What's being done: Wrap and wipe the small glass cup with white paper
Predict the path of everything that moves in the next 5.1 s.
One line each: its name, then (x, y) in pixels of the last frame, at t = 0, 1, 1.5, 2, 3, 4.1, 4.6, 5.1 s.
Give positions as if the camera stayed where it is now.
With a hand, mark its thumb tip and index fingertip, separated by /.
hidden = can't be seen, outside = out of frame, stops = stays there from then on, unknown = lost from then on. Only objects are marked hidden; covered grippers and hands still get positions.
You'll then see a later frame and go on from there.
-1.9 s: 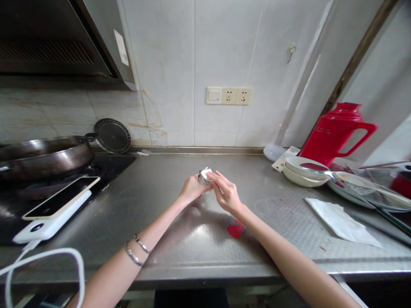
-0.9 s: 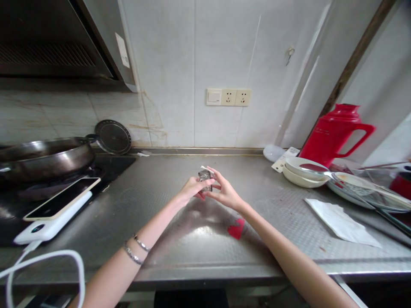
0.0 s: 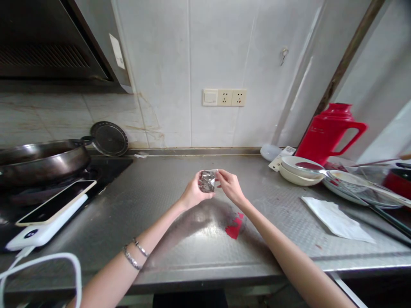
small folded white paper: (214, 171) (217, 164) (205, 177) (218, 166) (214, 169) (203, 174) (196, 190) (209, 169)
left hand: (216, 195)/(207, 173) (213, 190)/(202, 171) (217, 199)/(213, 179) (219, 197)/(212, 178) (219, 193)/(213, 179) (215, 192)/(209, 179) (211, 188)/(206, 180) (216, 185)/(210, 177)
right hand: (215, 172)/(210, 173) (225, 170)/(218, 166) (213, 183)/(204, 181) (226, 171)/(219, 171) (221, 172)/(214, 172) (212, 182)/(203, 176) (207, 194)/(195, 191) (216, 177)/(209, 173)

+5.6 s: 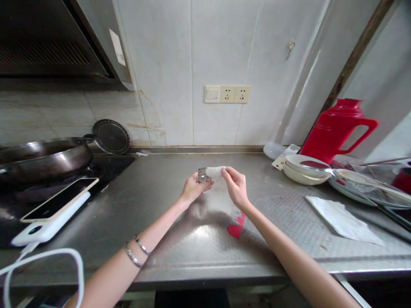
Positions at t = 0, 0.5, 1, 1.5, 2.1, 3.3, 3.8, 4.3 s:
small clear glass cup: (204, 176) (206, 178) (208, 177) (206, 181) (209, 186) (210, 186) (208, 186) (206, 183)
small folded white paper: (215, 172) (209, 168) (210, 168) (211, 170) (208, 174) (205, 175) stops
left hand: (215, 182)/(209, 176) (215, 183)/(211, 179) (214, 188)/(211, 171) (217, 195)/(207, 171) (221, 200)/(210, 175) (220, 197)/(211, 177) (217, 192)/(213, 178) (218, 190)/(210, 178)
right hand: (223, 170)/(217, 175) (213, 184)/(207, 170) (208, 191)/(209, 169) (211, 176)/(206, 175) (214, 178)/(208, 181) (211, 180)/(203, 176) (210, 189)/(200, 183) (215, 185)/(204, 179)

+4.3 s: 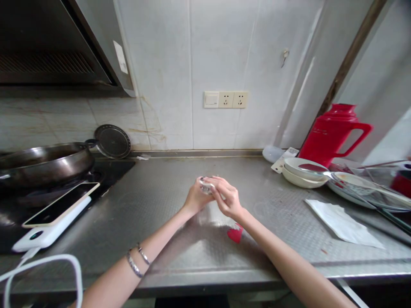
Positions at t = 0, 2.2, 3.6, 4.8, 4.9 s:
small clear glass cup: (206, 187) (203, 182) (210, 179) (208, 187) (208, 186)
small folded white paper: (204, 182) (206, 181) (213, 169) (208, 176) (208, 177)
left hand: (218, 194)/(210, 182) (213, 189)/(208, 181) (213, 201)/(201, 164) (218, 199)/(208, 176) (218, 197)/(207, 177)
right hand: (214, 189)/(205, 183) (213, 190)/(203, 182) (208, 191)/(210, 171) (214, 183)/(205, 180) (214, 186)/(205, 182)

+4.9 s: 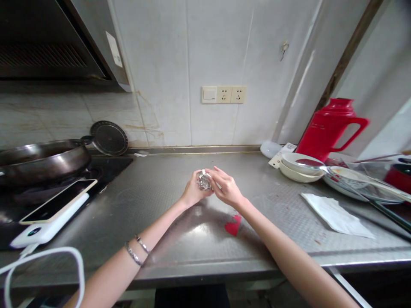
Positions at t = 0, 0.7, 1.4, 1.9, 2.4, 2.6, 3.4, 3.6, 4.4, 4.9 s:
small folded white paper: (204, 172) (208, 171) (205, 172) (205, 174) (204, 172) (202, 174) (202, 173) (200, 173) (216, 163) (207, 170)
left hand: (214, 192)/(204, 173) (214, 192)/(204, 173) (214, 196)/(208, 173) (215, 195)/(207, 173) (218, 194)/(210, 174) (216, 191)/(210, 173) (213, 189)/(208, 175) (212, 189)/(207, 174) (215, 186)/(208, 178) (213, 182)/(207, 176)
right hand: (211, 181)/(202, 177) (211, 174)/(205, 173) (212, 176)/(203, 173) (211, 179)/(204, 180) (212, 176)/(204, 173) (211, 180)/(202, 176) (211, 181)/(199, 176) (210, 183)/(197, 178) (220, 167)/(214, 167) (212, 178)/(204, 171)

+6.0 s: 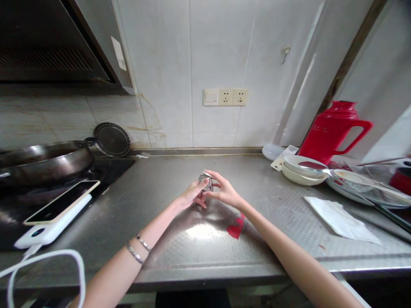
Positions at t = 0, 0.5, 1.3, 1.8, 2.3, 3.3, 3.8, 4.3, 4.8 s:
small folded white paper: (205, 173) (213, 171) (209, 175) (206, 180) (205, 186) (213, 179) (208, 175) stops
left hand: (208, 180)/(212, 183) (218, 195)/(205, 171) (216, 198)/(211, 177) (218, 197)/(215, 178) (217, 195)/(212, 184) (217, 187)/(208, 178) (219, 196)/(211, 185) (213, 187)/(211, 183) (217, 194)/(213, 189)
right hand: (205, 194)/(204, 172) (211, 179)/(208, 171) (213, 179)/(205, 176) (210, 187)/(202, 184) (209, 190)/(200, 189) (220, 175)/(213, 178) (212, 179)/(205, 175) (213, 187)/(204, 180) (210, 184)/(203, 180)

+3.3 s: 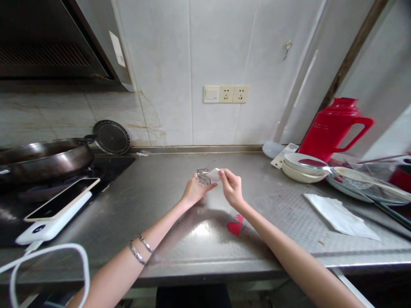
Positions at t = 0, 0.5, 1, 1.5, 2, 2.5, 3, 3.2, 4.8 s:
small folded white paper: (214, 175) (208, 172) (207, 176) (207, 174) (204, 174) (210, 168) (212, 169) (219, 165) (208, 181)
left hand: (217, 184)/(208, 175) (220, 192)/(211, 182) (214, 184)/(211, 180) (217, 191)/(214, 185) (214, 188)/(210, 181) (215, 180)/(210, 178) (218, 184)/(211, 177) (220, 186)/(214, 182) (204, 174)/(212, 180)
right hand: (220, 172)/(213, 175) (213, 176)/(206, 172) (214, 183)/(204, 177) (211, 181)/(203, 177) (210, 186)/(203, 185) (216, 174)/(209, 173) (218, 173)/(212, 172) (220, 166)/(216, 167) (218, 201)/(206, 195)

